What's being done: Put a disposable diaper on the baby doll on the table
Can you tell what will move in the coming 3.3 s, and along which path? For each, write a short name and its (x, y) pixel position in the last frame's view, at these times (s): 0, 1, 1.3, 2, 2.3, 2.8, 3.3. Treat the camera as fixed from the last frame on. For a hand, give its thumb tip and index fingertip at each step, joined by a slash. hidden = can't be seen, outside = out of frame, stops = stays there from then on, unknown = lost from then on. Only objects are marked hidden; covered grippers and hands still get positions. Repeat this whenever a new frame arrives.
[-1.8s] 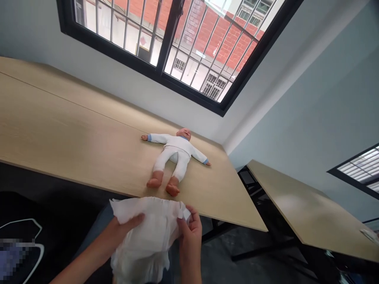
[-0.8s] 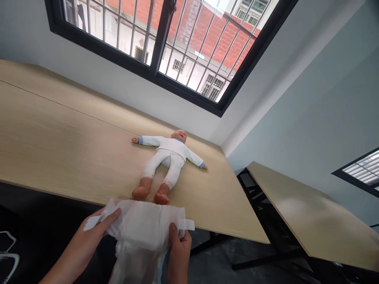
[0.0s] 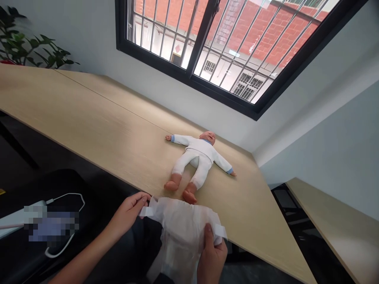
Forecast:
white disposable diaper: (182, 238) (191, 250) (187, 250) (199, 242) (207, 238) (215, 225) (214, 223)
left hand: (152, 196)/(152, 203) (178, 213)/(182, 210) (178, 221)/(185, 206) (176, 184)/(171, 189) (188, 180)/(185, 183) (192, 180)/(185, 182) (193, 181)/(185, 184)
right hand: (208, 223)/(205, 223) (213, 231)/(207, 227) (211, 230)/(206, 225) (234, 234)/(226, 229) (244, 236)/(233, 236) (245, 221)/(238, 225) (241, 217)/(231, 228)

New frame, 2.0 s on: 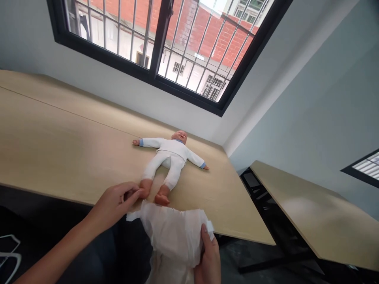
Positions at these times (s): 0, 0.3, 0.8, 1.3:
white disposable diaper: (173, 243) (181, 236) (188, 221) (187, 219)
left hand: (143, 191)/(139, 197) (158, 183)/(156, 187) (164, 183)/(157, 186) (165, 183)/(158, 188)
right hand: (204, 224)/(199, 221) (213, 223)/(206, 226) (214, 209)/(210, 214) (211, 206)/(205, 219)

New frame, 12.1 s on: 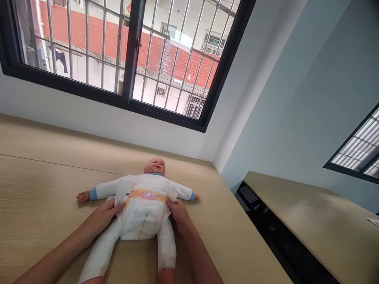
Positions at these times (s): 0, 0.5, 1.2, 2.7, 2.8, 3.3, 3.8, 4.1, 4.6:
white disposable diaper: (144, 207) (145, 210) (144, 211) (140, 214) (140, 214) (139, 214) (140, 212) (138, 211) (135, 211)
left hand: (130, 200)/(129, 205) (118, 206)/(112, 213) (162, 208)/(163, 212) (169, 200)/(170, 202) (170, 200)/(170, 201) (169, 200)/(170, 198) (169, 202)/(168, 207) (164, 212)/(165, 212) (157, 212)/(160, 209)
right hand: (165, 198)/(162, 203) (166, 197)/(164, 203) (180, 198)/(180, 202) unknown

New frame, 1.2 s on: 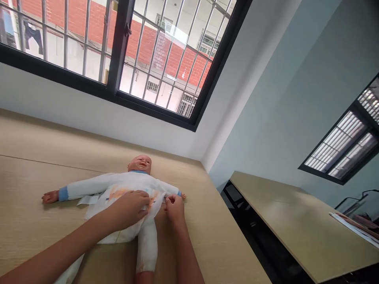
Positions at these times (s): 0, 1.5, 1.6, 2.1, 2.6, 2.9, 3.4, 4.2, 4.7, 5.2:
white disposable diaper: (123, 213) (119, 216) (119, 216) (118, 216) (118, 214) (116, 213) (113, 213) (114, 215) (113, 216) (117, 216)
left hand: (144, 209)/(145, 213) (153, 200)/(153, 201) (153, 200)/(153, 200) (152, 200)/(154, 198) (153, 202)/(151, 208) (146, 213)/(147, 213) (139, 213)/(143, 209) (140, 211)/(148, 201) (141, 211)/(156, 184) (96, 186)/(100, 186)

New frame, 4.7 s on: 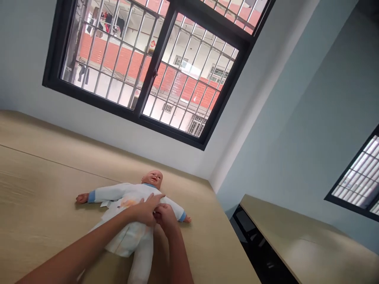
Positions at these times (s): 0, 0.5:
left hand: (151, 223)/(166, 197) (117, 193)/(119, 193)

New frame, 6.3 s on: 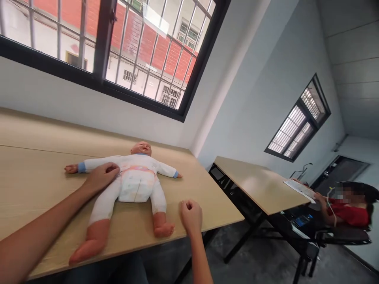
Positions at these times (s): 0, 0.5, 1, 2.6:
left hand: (121, 169)/(120, 170) (128, 172)/(126, 164) unknown
right hand: (184, 202)/(186, 212) (181, 202)/(184, 212) (168, 185)/(166, 188) (146, 166)/(145, 175)

